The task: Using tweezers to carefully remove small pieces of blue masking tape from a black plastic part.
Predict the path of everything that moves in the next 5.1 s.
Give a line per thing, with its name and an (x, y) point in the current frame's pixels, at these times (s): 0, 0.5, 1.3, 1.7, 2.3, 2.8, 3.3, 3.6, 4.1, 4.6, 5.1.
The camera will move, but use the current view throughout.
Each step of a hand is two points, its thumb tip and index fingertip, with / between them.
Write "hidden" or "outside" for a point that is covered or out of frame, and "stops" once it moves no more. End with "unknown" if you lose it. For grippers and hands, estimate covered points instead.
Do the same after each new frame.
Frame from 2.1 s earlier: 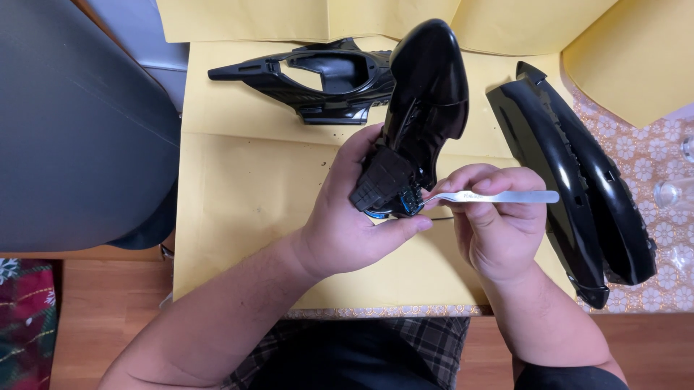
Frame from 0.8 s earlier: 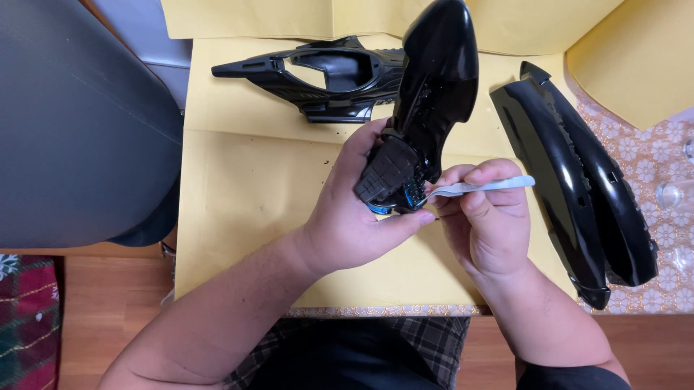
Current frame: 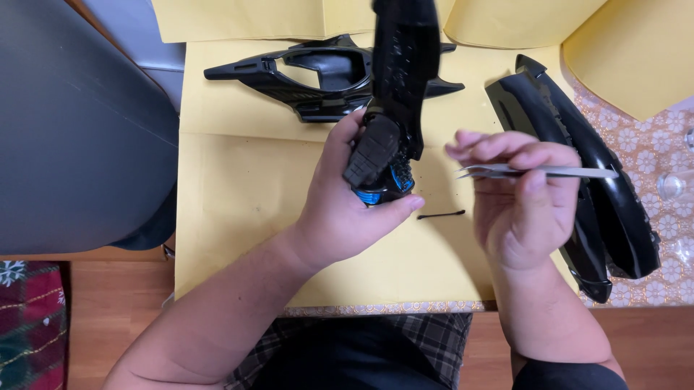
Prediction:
black plastic part with blue tape: (396, 108) (446, 129) (449, 126) (432, 115) (401, 105) (400, 105) (404, 108) (406, 110) (369, 118) (403, 123) (393, 119)
curved metal tweezers: (536, 171) (460, 199) (447, 190) (468, 177) (495, 194) (485, 199) (432, 200) (436, 206) (481, 157) (468, 161) (476, 158)
left hand: (418, 200)/(365, 114) (412, 204)/(381, 130) (413, 203)/(387, 132) (419, 203)/(390, 126) (418, 198)/(371, 115) (415, 196)/(364, 113) (413, 195)/(361, 114) (413, 194)/(364, 115) (398, 188)/(372, 110) (417, 202)/(406, 141) (415, 204)/(403, 139)
right hand: (533, 173)/(520, 162) (419, 205)/(429, 189) (432, 186)/(432, 199) (443, 175)/(440, 180) (503, 198)/(483, 181) (485, 205)/(474, 186) (440, 227)/(438, 212) (428, 214)/(432, 203) (483, 151)/(470, 148) (465, 160)/(460, 154) (471, 157)/(471, 150)

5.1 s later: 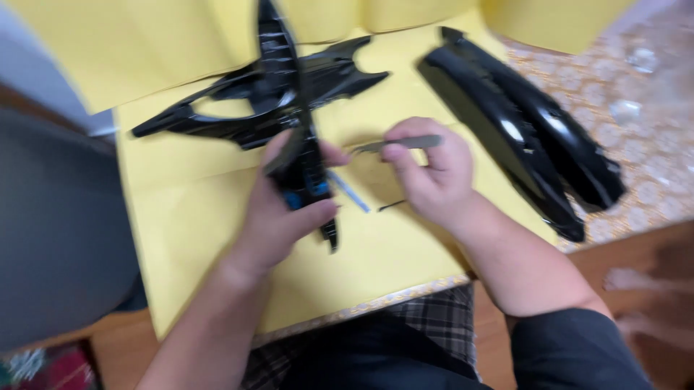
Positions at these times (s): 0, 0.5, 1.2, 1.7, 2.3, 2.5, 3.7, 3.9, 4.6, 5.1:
black plastic part with blue tape: (297, 132) (302, 124) (322, 106) (316, 114) (333, 116) (333, 114) (328, 115) (329, 115) (330, 119) (332, 128)
curved metal tweezers: (396, 144) (424, 131) (388, 159) (384, 158) (391, 158) (391, 159) (384, 157) stops
left hand: (340, 205)/(318, 146) (347, 203)/(321, 139) (357, 191)/(312, 112) (350, 197)/(296, 118) (351, 196)/(296, 121) stops
right hand: (389, 145)/(390, 138) (432, 137)/(419, 122) (401, 159)/(389, 151) (394, 158)/(384, 151) (398, 161)/(392, 153) (395, 162)/(390, 156) (393, 158)/(383, 153) stops

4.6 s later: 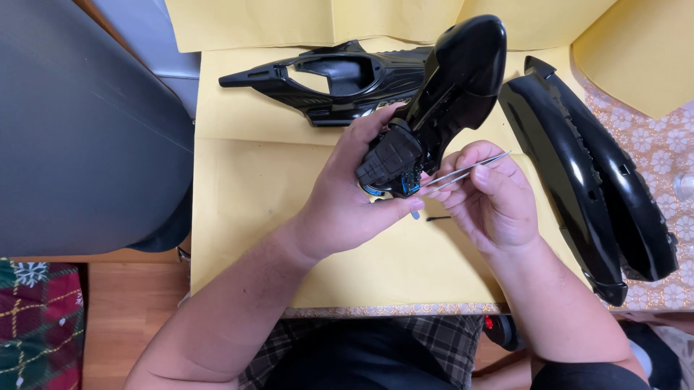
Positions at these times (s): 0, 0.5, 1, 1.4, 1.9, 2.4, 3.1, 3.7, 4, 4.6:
black plastic part with blue tape: (428, 119) (429, 129) (408, 157) (408, 172) (417, 178) (425, 157) (401, 122) (401, 119) (403, 121) (404, 126)
curved metal tweezers: (464, 171) (465, 171) (465, 178) (479, 177) (486, 171) (462, 184) (494, 209) (493, 199) (492, 206) (485, 222)
left hand: (416, 199)/(393, 109) (417, 200)/(396, 112) (421, 208)/(395, 123) (419, 210)/(399, 130) (420, 210)/(403, 132) (423, 200)/(399, 123) (425, 204)/(397, 130) (421, 205)/(386, 122) (423, 206)/(386, 122) (427, 207)/(406, 132)
right hand: (477, 174)/(461, 165) (477, 174)/(461, 166) (478, 180)/(464, 174) (475, 182)/(465, 176) (473, 182)/(465, 178) (474, 186)/(453, 169) (491, 218)/(490, 202) (485, 207)/(481, 190) (483, 214)/(482, 196) (474, 229)/(473, 213)

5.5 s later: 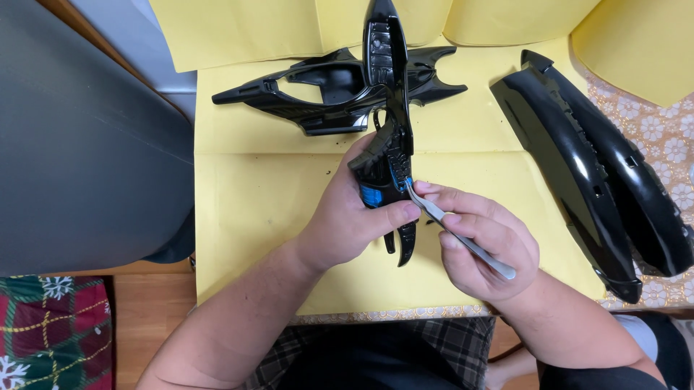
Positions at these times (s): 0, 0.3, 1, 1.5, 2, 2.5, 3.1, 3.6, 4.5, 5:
black plastic part with blue tape: (393, 134) (392, 134) (394, 133) (394, 133) (395, 135) (395, 135) (398, 134) (416, 139) (397, 115) (402, 117)
curved metal tweezers: (460, 233) (457, 235) (473, 230) (459, 240) (452, 244) (466, 238) (474, 236) (506, 195) (462, 171) (465, 172)
left hand: (417, 206)/(401, 143) (418, 206)/(400, 141) (421, 211)/(398, 140) (420, 210)/(399, 139) (420, 210)/(400, 142) (422, 213)/(404, 149) (421, 214)/(405, 151) (419, 219)/(411, 150) (410, 208)/(375, 111) (408, 204)/(371, 112)
right hand: (451, 240)/(447, 223) (446, 240)/(445, 224) (462, 235)/(460, 221) (449, 246)/(449, 230) (442, 244)/(440, 229) (457, 248)/(453, 228) (464, 245)/(463, 226) (517, 204)/(500, 185) (484, 168)/(462, 167) (488, 170)/(468, 166)

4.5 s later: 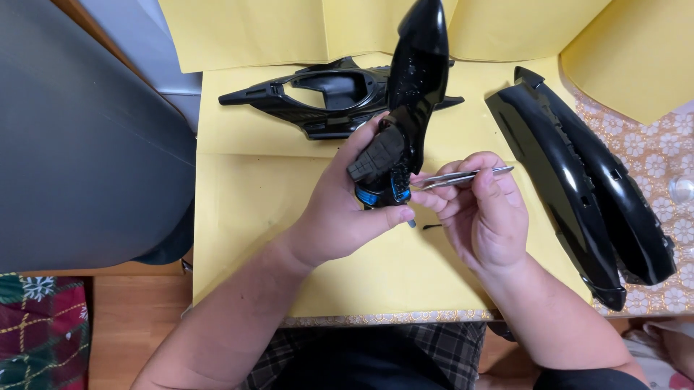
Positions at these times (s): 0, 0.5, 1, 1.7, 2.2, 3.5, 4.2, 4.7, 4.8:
curved metal tweezers: (462, 177) (465, 178) (460, 178) (447, 177) (446, 181) (452, 177) (460, 180) stops
right hand: (484, 174)/(462, 172) (488, 176)/(468, 172) (476, 176)/(462, 172) (462, 171)/(445, 174) (460, 174)/(445, 178) (472, 173)/(455, 170) (483, 178)/(462, 175) stops

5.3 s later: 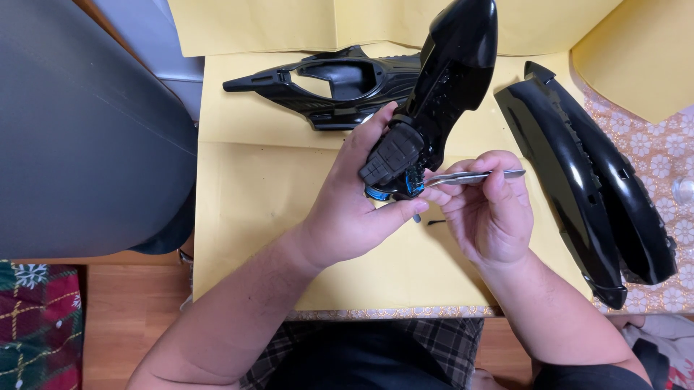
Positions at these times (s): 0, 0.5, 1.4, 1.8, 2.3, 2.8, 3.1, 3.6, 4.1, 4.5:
black plastic part with blue tape: (427, 114) (433, 116) (425, 116) (429, 117) (429, 117) (428, 115) (414, 107) (422, 134) (424, 140) (426, 142)
curved metal tweezers: (472, 177) (466, 182) (468, 176) (461, 175) (462, 174) (462, 175) (483, 168) (498, 184) (485, 194) (483, 194)
left hand: (423, 200)/(387, 110) (423, 200)/(391, 111) (423, 203)/(389, 113) (424, 203)/(391, 113) (424, 207)/(395, 114) (425, 204)/(394, 114) (422, 198)/(380, 107) (420, 208)/(403, 130) stops
right hand: (496, 176)/(477, 170) (481, 182)/(465, 176) (490, 174)/(472, 170) (483, 171)/(464, 170) (485, 169)/(464, 170) (482, 167)/(463, 173) (510, 167)/(489, 158) (491, 194)/(485, 175) (477, 205)/(472, 187) (471, 205)/(468, 187)

